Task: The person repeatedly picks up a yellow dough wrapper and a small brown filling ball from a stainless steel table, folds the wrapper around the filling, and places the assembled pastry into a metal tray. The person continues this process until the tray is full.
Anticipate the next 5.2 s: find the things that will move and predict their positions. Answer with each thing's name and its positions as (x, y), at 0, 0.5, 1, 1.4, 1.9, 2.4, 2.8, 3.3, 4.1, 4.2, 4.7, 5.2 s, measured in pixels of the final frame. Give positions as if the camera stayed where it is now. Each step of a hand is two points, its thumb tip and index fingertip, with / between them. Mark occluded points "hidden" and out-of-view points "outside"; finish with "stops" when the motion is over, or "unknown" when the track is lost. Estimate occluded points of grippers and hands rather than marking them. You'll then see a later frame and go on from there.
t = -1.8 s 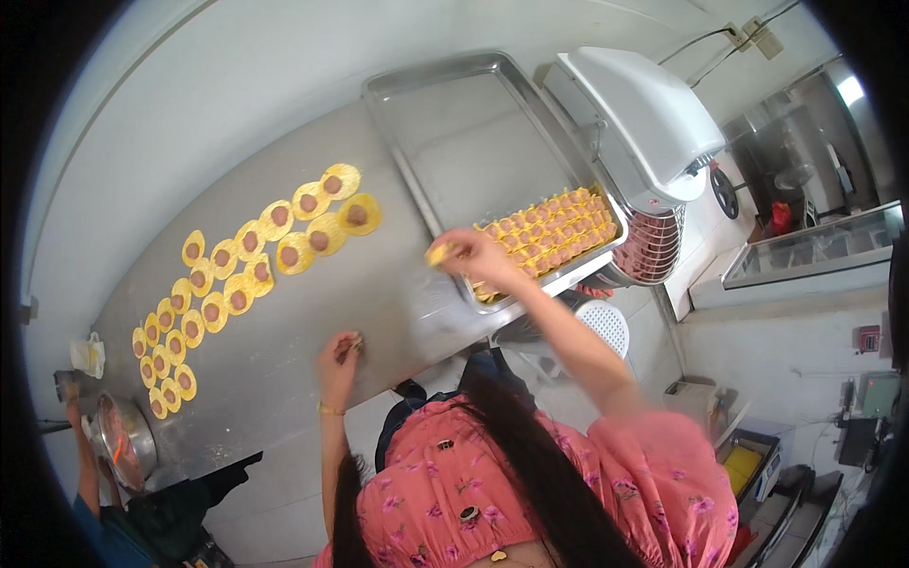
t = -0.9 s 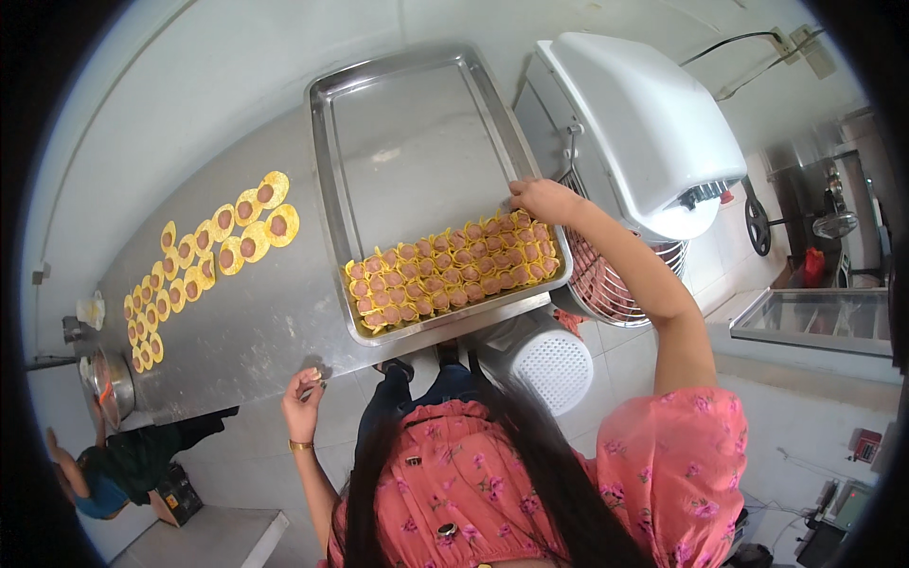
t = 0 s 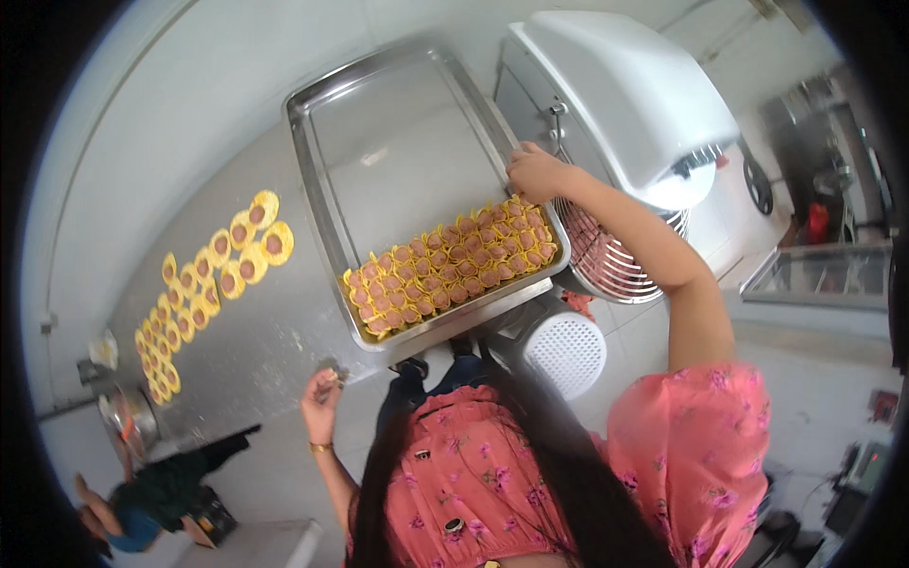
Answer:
left hand: (337, 387)/(330, 372) (324, 367)/(321, 351) (342, 261)/(359, 246) (361, 261)/(372, 260) (377, 250)/(395, 246) (386, 245)/(402, 240) (397, 245)/(411, 244) (409, 238)/(425, 234) (422, 235)/(436, 233) (422, 234)/(435, 232) (443, 225)/(455, 227) (448, 219)/(456, 218)
right hand: (529, 197)/(524, 189) (524, 204)/(518, 203) (470, 203)/(441, 200) (403, 256)/(390, 255) (423, 242)/(411, 242) (426, 246)/(411, 246) (437, 240)/(424, 240) (443, 229)/(435, 225) (456, 228)/(448, 226) (452, 230)/(445, 228) (471, 215)/(467, 211) (472, 211)/(464, 204)

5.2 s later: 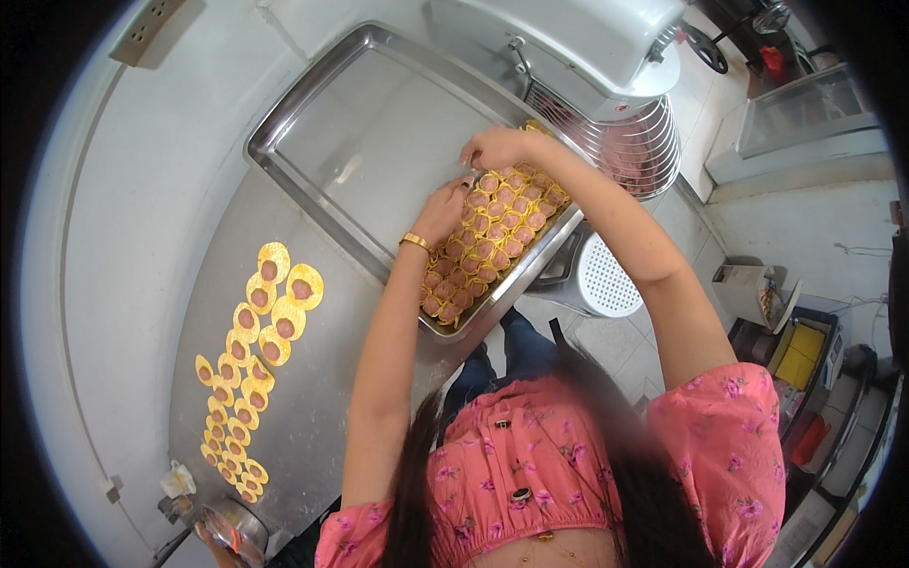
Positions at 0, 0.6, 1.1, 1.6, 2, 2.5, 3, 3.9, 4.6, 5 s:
left hand: (462, 185)/(467, 183) (466, 180)/(472, 185) (475, 168)/(482, 171) (485, 156)/(491, 155) (491, 153)/(496, 157) (500, 149)/(502, 149) (500, 141)/(503, 147) (513, 125)/(519, 136) (322, 214)/(308, 198) (405, 204)/(409, 182)
right hand: (480, 168)/(467, 167) (492, 164)/(484, 163) (500, 152)/(494, 149) (501, 150)/(494, 144) (504, 145)/(497, 144) (506, 146)/(502, 138) (510, 139)/(500, 134) (592, 180)/(583, 165) (577, 189)/(573, 191) (592, 180)/(584, 175)

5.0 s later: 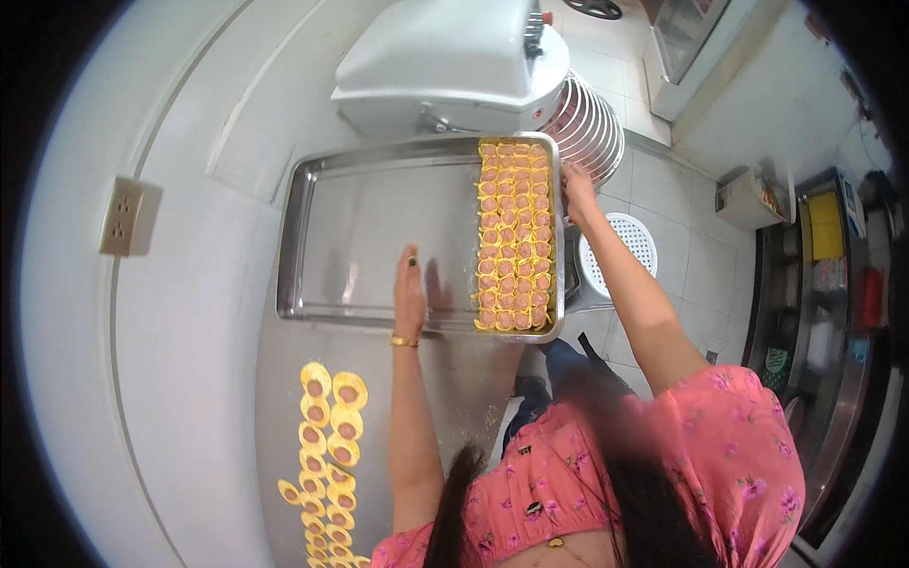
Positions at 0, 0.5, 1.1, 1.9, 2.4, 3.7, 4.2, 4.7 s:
metal tray of dumplings: (423, 237) (432, 233) (430, 233) (430, 236) (432, 236) (422, 239) (427, 219) (397, 234)
left hand: (416, 267)/(411, 247) (481, 184)/(488, 172) (466, 158)/(476, 151) (455, 191)/(461, 174) (474, 223)/(478, 205) (459, 285)/(436, 272) (388, 408)/(371, 406) (338, 522)/(335, 521)
right hand: (561, 164)/(553, 165) (566, 176)/(555, 167) (563, 176)/(553, 168) (565, 176)/(555, 169) (566, 175)/(555, 167) (554, 198)/(553, 196) (561, 204)/(563, 203) (386, 283)/(369, 282)

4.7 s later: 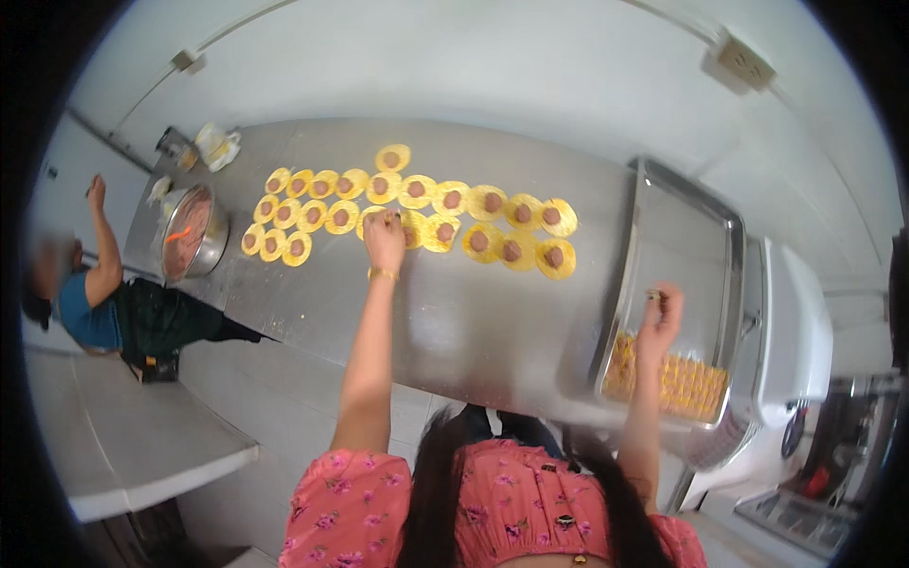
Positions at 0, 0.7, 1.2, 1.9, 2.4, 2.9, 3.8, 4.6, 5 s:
yellow wrapper with meat filling: (392, 159) (408, 166) (462, 235) (494, 339) (507, 331) (505, 346) (500, 357) (502, 364) (511, 355)
left hand: (396, 219)/(394, 215) (389, 162)/(385, 164) (431, 215)/(446, 211) (479, 341)/(491, 324) (493, 337)/(492, 331) (490, 348)/(490, 341) (490, 363)/(494, 349) (493, 368)/(496, 353) (505, 363)/(505, 347)
right hand: (655, 305)/(658, 291) (570, 346)/(563, 329) (513, 283)/(508, 276) (505, 355)/(506, 340) (515, 353)/(522, 337) (514, 356)/(518, 341) (507, 367)/(508, 350) (508, 373)/(513, 353) (516, 368)/(521, 346)

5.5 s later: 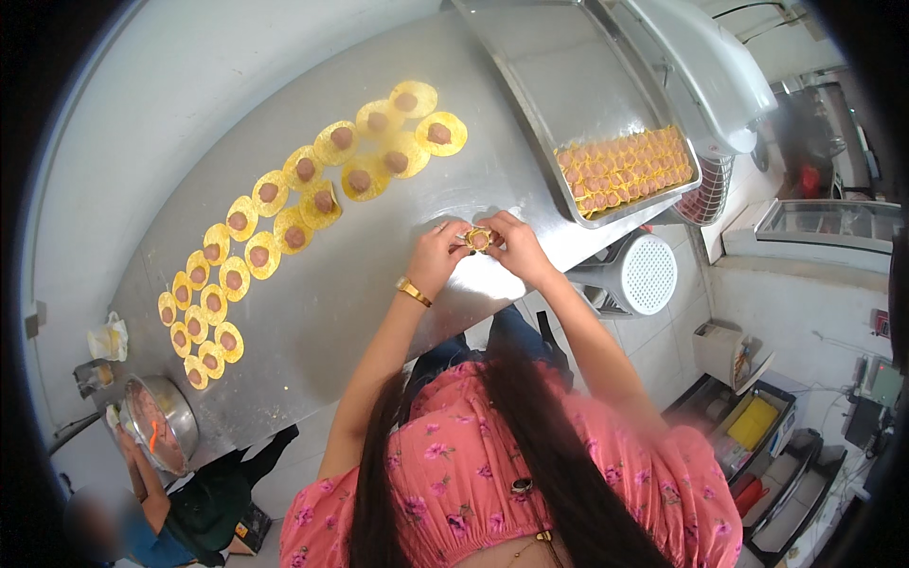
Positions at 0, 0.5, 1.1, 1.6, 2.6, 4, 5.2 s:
yellow wrapper with meat filling: (479, 239) (469, 236) (471, 234) (466, 235) (454, 242) (543, 151) hidden
left hand: (473, 246)/(468, 227) (467, 247)/(459, 227) (466, 243)/(458, 223) (461, 244)/(454, 225) (450, 252)/(444, 241) (469, 302)/(455, 287) (173, 338)/(172, 336)
right hand: (490, 246)/(480, 225) (483, 239)/(471, 222) (480, 240)/(468, 222) (481, 237)/(469, 223) (469, 238)/(450, 232) (554, 146)/(535, 143) (563, 134)/(540, 123)

